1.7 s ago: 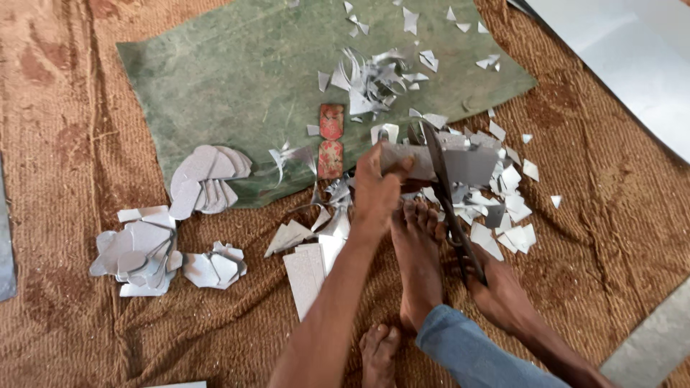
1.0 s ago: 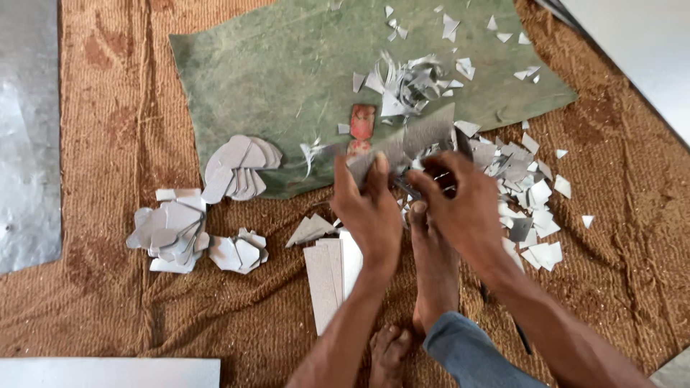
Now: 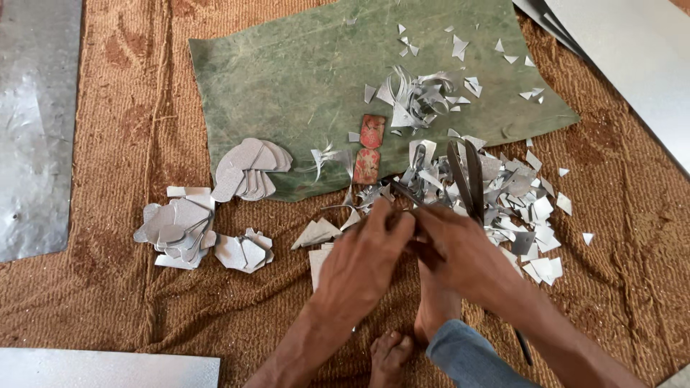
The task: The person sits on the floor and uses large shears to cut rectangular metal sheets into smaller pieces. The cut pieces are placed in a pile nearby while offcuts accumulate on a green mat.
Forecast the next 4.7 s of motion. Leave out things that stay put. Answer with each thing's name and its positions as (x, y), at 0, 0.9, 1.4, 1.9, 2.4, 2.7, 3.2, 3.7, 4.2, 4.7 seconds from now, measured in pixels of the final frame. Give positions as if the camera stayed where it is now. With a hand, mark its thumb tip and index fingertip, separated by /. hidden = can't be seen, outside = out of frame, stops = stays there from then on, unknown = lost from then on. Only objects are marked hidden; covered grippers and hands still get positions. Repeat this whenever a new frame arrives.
silver metal strip with rounded ends: (403, 205) (464, 178) (446, 135) (474, 174) (476, 173) (477, 182) (473, 182) (405, 151) (406, 203) (408, 192)
left hand: (379, 234)/(400, 213) (431, 169)/(431, 155) (420, 133)/(419, 116) (449, 163)/(448, 149) (452, 158)/(449, 147) (452, 167)/(453, 152) (447, 172)/(452, 156) (387, 165)/(374, 160) (392, 222)/(381, 217) (401, 218)/(395, 205)
right hand: (424, 239)/(415, 212) (494, 277)/(516, 255) (496, 316)/(489, 280) (502, 331)/(486, 273) (482, 288)/(472, 285) (489, 305)/(475, 270) (486, 292)/(479, 271) (489, 273)/(500, 242) (418, 221)/(424, 219) (412, 208)/(418, 218)

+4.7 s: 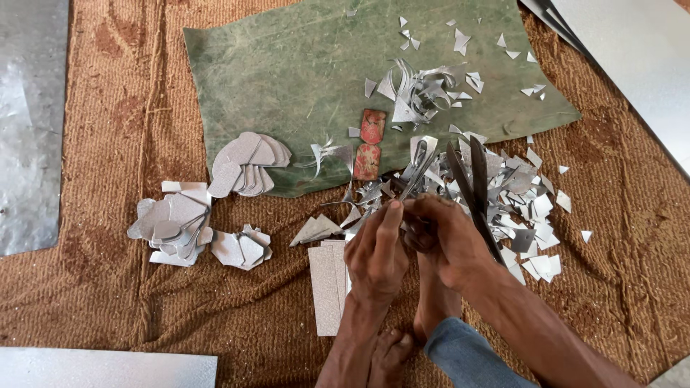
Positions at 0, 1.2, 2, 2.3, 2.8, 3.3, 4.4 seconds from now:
silver metal strip with rounded ends: (410, 189) (369, 162) (451, 243) (421, 189) (435, 205) (431, 200) (416, 189)
left hand: (403, 215)/(398, 202) (365, 176)/(362, 169) (453, 256)/(451, 192) (419, 206)/(423, 150) (424, 221)/(443, 164) (426, 214)/(435, 170) (405, 196)/(444, 170)
right hand: (413, 204)/(419, 215) (420, 197)/(430, 209) (475, 223)/(472, 238) (484, 293)/(508, 278) (496, 312)/(489, 274) (486, 294)/(477, 278) (482, 288)/(472, 273)

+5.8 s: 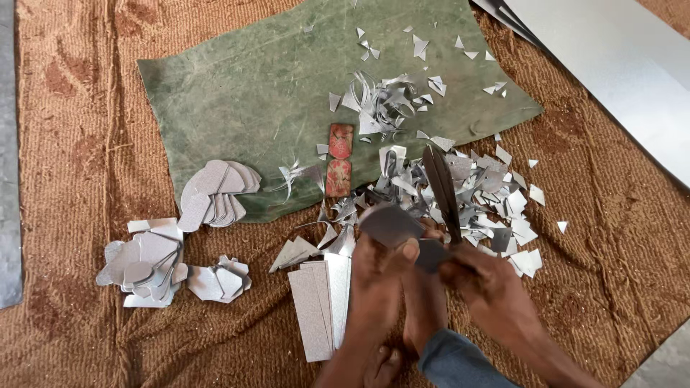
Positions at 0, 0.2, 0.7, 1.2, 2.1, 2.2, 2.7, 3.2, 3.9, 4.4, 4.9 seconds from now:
silver metal strip with rounded ends: (406, 237) (415, 262) (398, 199) (413, 213) (405, 211) (404, 207) (398, 204) (398, 209) (404, 200) (241, 280) (203, 193)
left hand: (416, 243)/(416, 218) (409, 276)/(410, 270) (392, 201)/(391, 183) (408, 203)/(412, 190) (411, 200)/(413, 183) (408, 198)/(413, 184) (413, 197)/(424, 181) (411, 203)/(420, 188) (418, 194)/(426, 183) (226, 276)/(221, 252) (196, 184)/(185, 163)
right hand: (451, 272)/(440, 259) (490, 269)/(468, 251) (460, 293)/(471, 283) (480, 310)/(477, 280) (477, 304)/(464, 277) (474, 303)/(460, 275) (470, 310)/(460, 273) (478, 320)/(468, 263) (463, 276)/(467, 267) (493, 262)/(498, 250) (363, 277)/(380, 260)

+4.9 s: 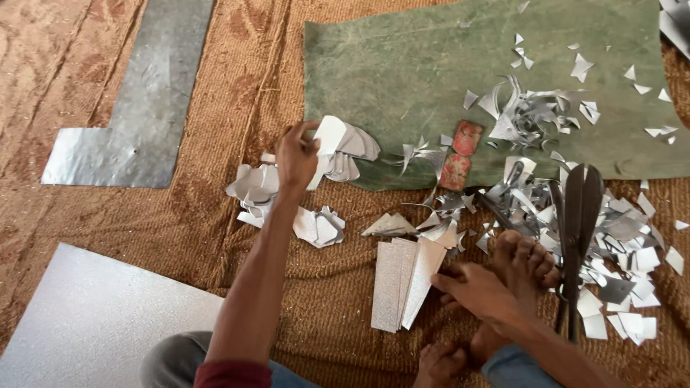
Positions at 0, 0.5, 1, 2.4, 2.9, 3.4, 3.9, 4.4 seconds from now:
stack of rectangular metal strips: (404, 282) (402, 283) (391, 286) (432, 297) (418, 290) (410, 294) (406, 296) (393, 304)
left hand: (323, 136)/(321, 115) (394, 279)/(364, 241) (372, 263)/(356, 254) (408, 283)/(393, 272) (375, 266)/(382, 265) (388, 276)/(395, 268) (388, 278)/(403, 270) (374, 290)/(372, 290)
right hand: (437, 275)/(455, 268) (420, 275)/(426, 281) (421, 285)/(432, 284) (424, 289)/(441, 285) (424, 277)/(436, 283) (421, 285)/(432, 288) (414, 287)/(416, 260) (408, 297)/(428, 275)

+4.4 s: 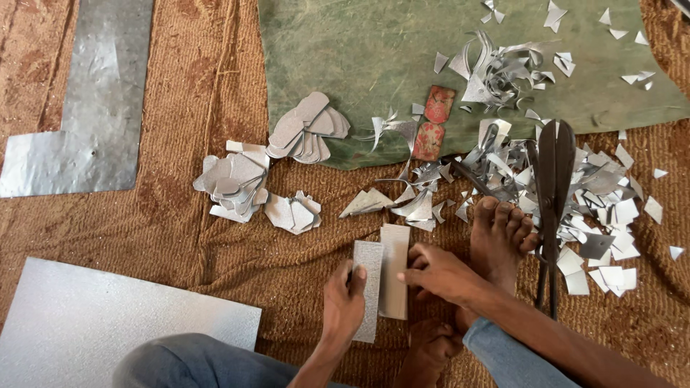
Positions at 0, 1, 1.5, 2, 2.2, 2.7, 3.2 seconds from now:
stack of rectangular metal strips: (377, 282) (366, 266) (394, 247) (409, 232) (353, 227) (382, 263) (382, 263)
single rectangular metal strip: hidden hidden hidden (444, 211) (400, 261) (473, 226) (517, 224)
left hand: (361, 270)/(359, 270) (342, 251)/(350, 256) (368, 231)/(374, 231) (389, 213)/(389, 214) (342, 214)/(336, 209) (438, 175)/(433, 161) (435, 126)/(454, 99)
right hand: (395, 273)/(415, 249) (392, 259)/(404, 261) (407, 257)/(420, 221) (430, 226)/(437, 222) (401, 250)/(416, 256) (486, 221)/(480, 214) (544, 225)/(541, 215)

